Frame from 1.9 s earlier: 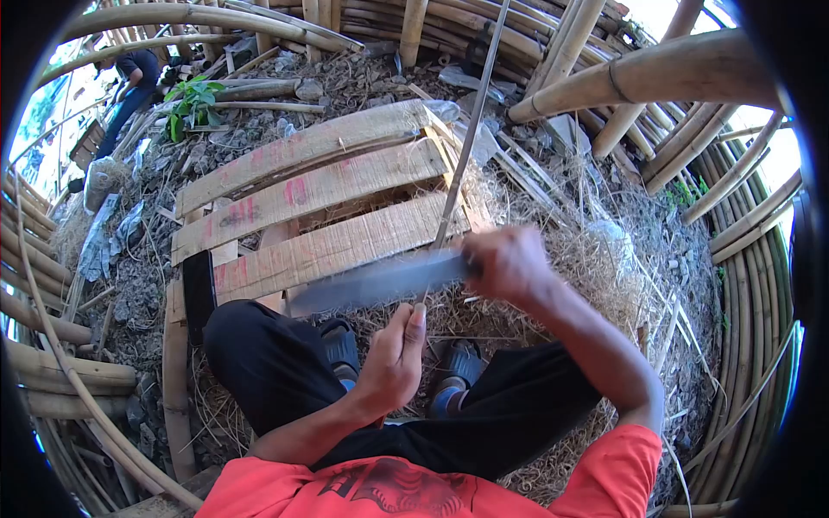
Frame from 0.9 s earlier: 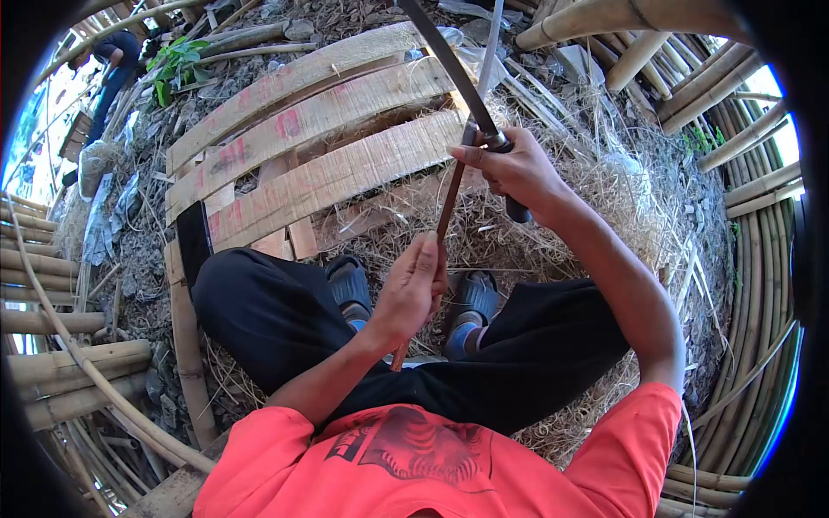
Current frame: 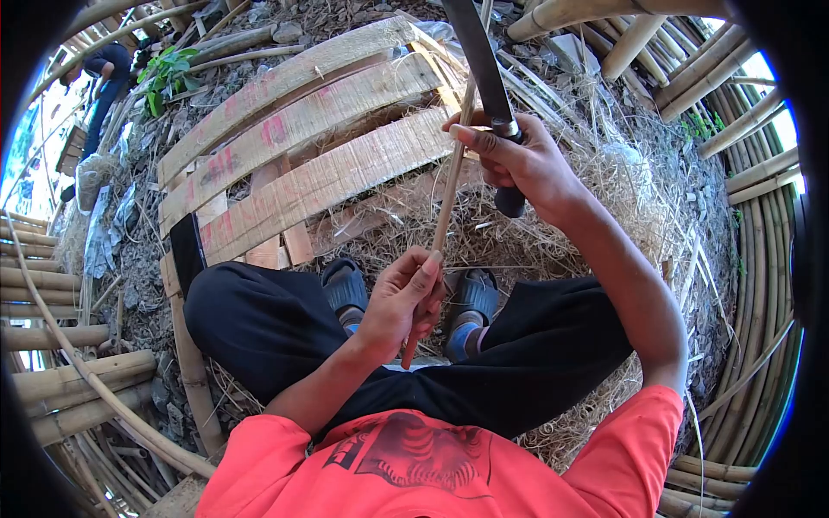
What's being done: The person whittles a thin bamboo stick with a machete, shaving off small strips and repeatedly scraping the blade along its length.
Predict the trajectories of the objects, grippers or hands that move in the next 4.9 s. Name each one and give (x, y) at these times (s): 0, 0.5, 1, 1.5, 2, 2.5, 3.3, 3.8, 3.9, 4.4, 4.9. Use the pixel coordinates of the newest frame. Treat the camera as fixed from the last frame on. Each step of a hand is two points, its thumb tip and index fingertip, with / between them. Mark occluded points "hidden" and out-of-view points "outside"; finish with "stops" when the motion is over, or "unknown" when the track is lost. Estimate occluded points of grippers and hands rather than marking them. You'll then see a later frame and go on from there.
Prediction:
machete with black handle: (490, 80) (513, 49) (462, 81) (442, 129) (444, 140) (404, 192) (384, 226) (371, 266) (371, 268) (350, 343) (543, 127)
thin bamboo stick: (455, 171) (477, 145) (450, 129) (442, 151) (440, 160) (431, 159) (422, 183) (422, 196) (422, 195) (416, 198) (421, 183)
left hand: (426, 260)/(435, 278) (413, 272)/(421, 312) (401, 266)/(410, 310) (404, 264)/(409, 310) (402, 265)/(408, 309) (399, 254)/(407, 295) (398, 253)/(408, 276) (397, 240)/(412, 266) (394, 239)/(412, 263) (397, 228)/(407, 258) (401, 231)/(417, 258)
right hand: (464, 132)/(451, 134) (488, 108)/(486, 120) (496, 108)/(500, 131) (462, 136)/(474, 155) (456, 152)/(467, 177) (434, 199)/(443, 219) (424, 238)/(430, 257) (419, 274)/(418, 291) (420, 280)/(423, 295) (406, 337)/(411, 348) (553, 158)/(529, 172)

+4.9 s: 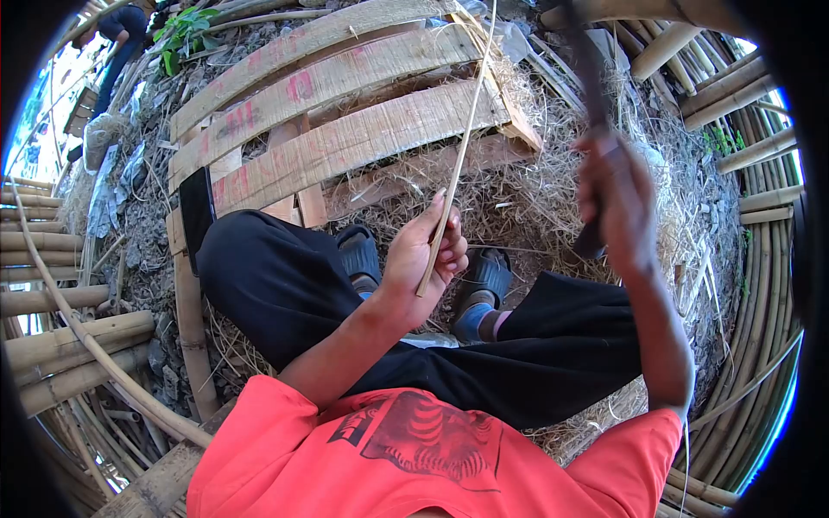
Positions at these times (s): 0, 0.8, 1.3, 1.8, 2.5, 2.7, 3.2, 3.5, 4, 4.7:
machete with black handle: (596, 110) (422, 260) (466, 167) (425, 255) (440, 197) (475, 149) (459, 173) (415, 246) (447, 201) (421, 246)
thin bamboo stick: (462, 149) (457, 166) (463, 157) (463, 167) (470, 156) (469, 168) (472, 161) (464, 155) (460, 172) (449, 205)
left hand: (437, 197)/(451, 226) (422, 218)/(436, 241) (428, 220)/(441, 237) (433, 227)/(448, 244) (439, 233)/(455, 244) (437, 240)/(457, 253) (435, 265)/(452, 289) (411, 273)/(422, 300) (414, 292)/(418, 326) (407, 292)/(410, 333)
right hand: (604, 142)/(575, 152) (476, 263)/(490, 249) (513, 191)/(523, 187) (481, 238)/(490, 232) (489, 210)/(501, 200) (509, 162)/(522, 162) (496, 193)/(508, 188) (475, 254)/(482, 238) (503, 220)/(509, 219) (478, 265)/(488, 256)

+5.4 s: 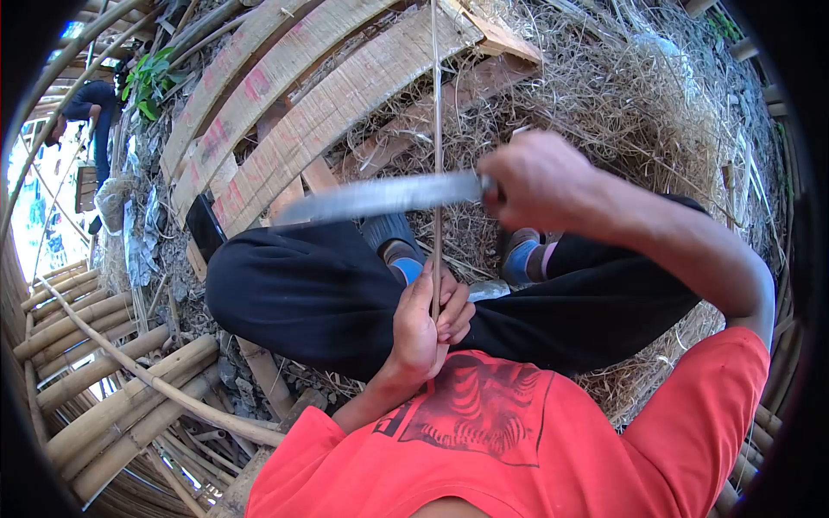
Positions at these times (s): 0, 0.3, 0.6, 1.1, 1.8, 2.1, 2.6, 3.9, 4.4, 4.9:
machete with black handle: (425, 192) (439, 113) (430, 120) (431, 91) (410, 276) (431, 116) (406, 235) (434, 129) (402, 69) (283, 65)
thin bamboo stick: (438, 149) (435, 157) (427, 144) (429, 155) (428, 145) (429, 155) (428, 139) (427, 106) (421, 94) (313, 84)
left hand: (425, 261)/(440, 295) (420, 271)/(437, 309) (405, 278)/(423, 314) (408, 295)/(427, 333) (404, 285)/(424, 314) (400, 298)/(420, 334) (399, 300)/(415, 337) (398, 299)/(412, 336) (401, 332)/(415, 338) (350, 280)/(369, 284)
right hand: (499, 200)/(505, 195) (510, 150)/(518, 149) (507, 159)/(511, 157) (506, 122)/(510, 125) (483, 256)/(487, 244) (505, 152)/(505, 147) (491, 207)/(484, 198) (495, 147)/(502, 143) (404, 123)/(429, 140) (312, 138)/(336, 151)

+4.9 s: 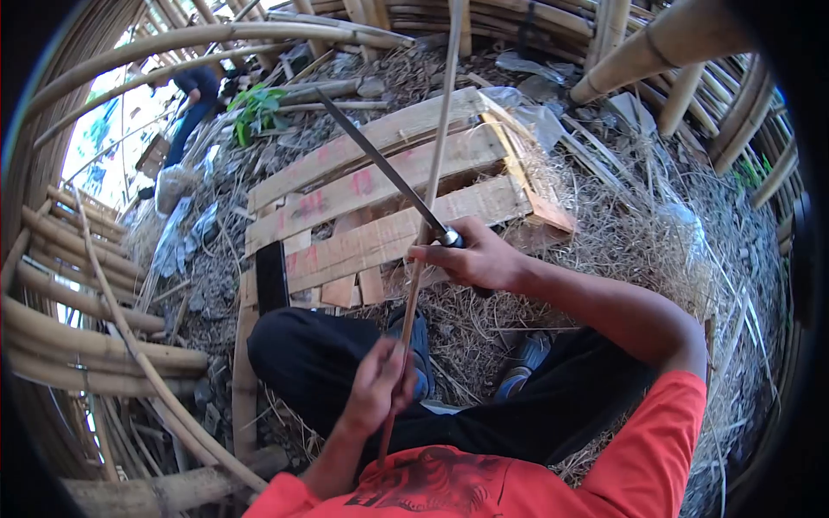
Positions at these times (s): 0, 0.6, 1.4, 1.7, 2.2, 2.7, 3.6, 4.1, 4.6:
machete with black handle: (414, 201) (531, 119) (451, 212) (440, 273) (557, 124) (543, 181) (483, 220) (540, 133) (468, 280)
thin bamboo stick: (426, 220) (510, 210) (468, 220) (481, 207) (483, 220) (474, 212) (469, 199) (490, 201) (509, 239)
left hand: (401, 348)/(409, 357) (464, 321)/(466, 321) (447, 292)/(451, 321) (447, 296)/(448, 323) (430, 324)/(430, 351) (419, 308)/(416, 338) (403, 341)/(404, 370) (415, 352)/(413, 380) (429, 364)/(422, 392)
right hand: (418, 254)/(423, 267) (511, 182)/(511, 207) (521, 233)/(516, 229) (513, 256)/(509, 253) (578, 169)/(579, 183) (516, 186)/(514, 194) (527, 226)/(534, 228) (568, 178)/(574, 192) (535, 255)/(531, 251)

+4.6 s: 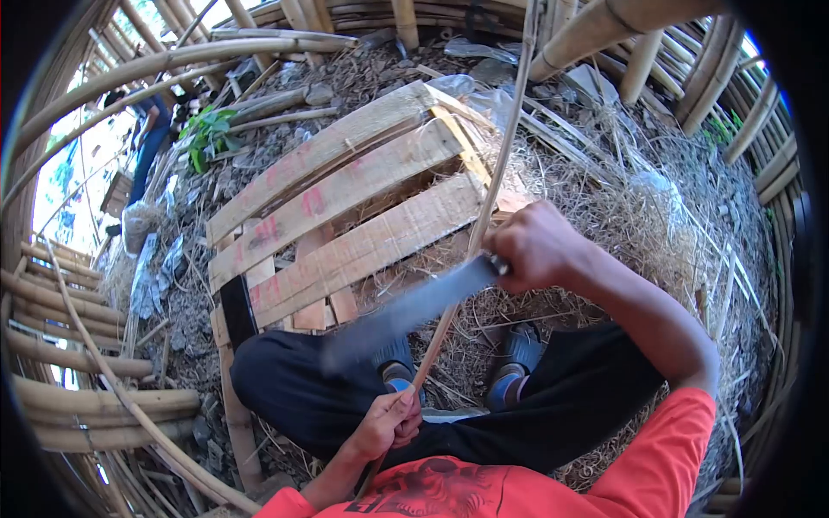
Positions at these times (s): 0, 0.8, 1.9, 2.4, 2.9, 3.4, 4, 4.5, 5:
machete with black handle: (434, 298) (530, 136) (536, 118) (427, 303) (435, 307) (466, 157) (432, 239) (437, 173) (490, 107)
thin bamboo stick: (474, 246) (471, 244) (503, 247) (458, 243) (435, 245) (444, 268) (413, 263) (414, 241) (452, 256)
left hand: (406, 392)/(404, 420) (393, 426)/(390, 450) (420, 416)/(426, 425) (424, 358)/(429, 363) (410, 355)/(417, 365) (425, 349)/(428, 365) (403, 321)/(413, 339) (410, 316)/(414, 336) (436, 321)/(440, 340)
right hand: (505, 260)/(500, 256) (571, 163)/(579, 174) (532, 188)/(523, 194) (485, 295)/(493, 281) (492, 287)/(507, 281) (491, 215)/(501, 214) (489, 238)/(498, 225) (503, 178)/(506, 174) (557, 135)/(550, 119)

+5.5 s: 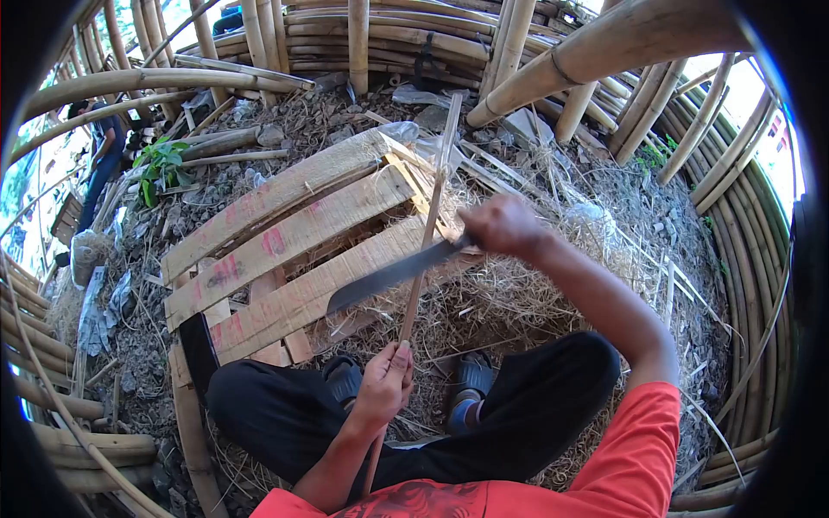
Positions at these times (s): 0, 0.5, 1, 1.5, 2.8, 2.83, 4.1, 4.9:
machete with black handle: (421, 262) (458, 180) (512, 174) (441, 206) (486, 179) (496, 175) (541, 208) (481, 208)
thin bamboo stick: (417, 285) (434, 286) (428, 288) (436, 292) (426, 309) (434, 311) (441, 294) (453, 294)
left hand: (404, 344)/(410, 363) (419, 348)/(423, 366) (415, 342)/(419, 361) (417, 352)/(419, 374) (417, 364)/(418, 364) (417, 361)/(418, 361) (417, 362)/(421, 372) (427, 371)/(426, 385)
right hand: (467, 222)/(472, 219) (498, 184)/(498, 182) (511, 196)/(519, 199) (499, 217)/(503, 222) (517, 203)/(520, 208) (521, 199)/(525, 204) (532, 213)/(531, 213) (523, 213)/(520, 215)

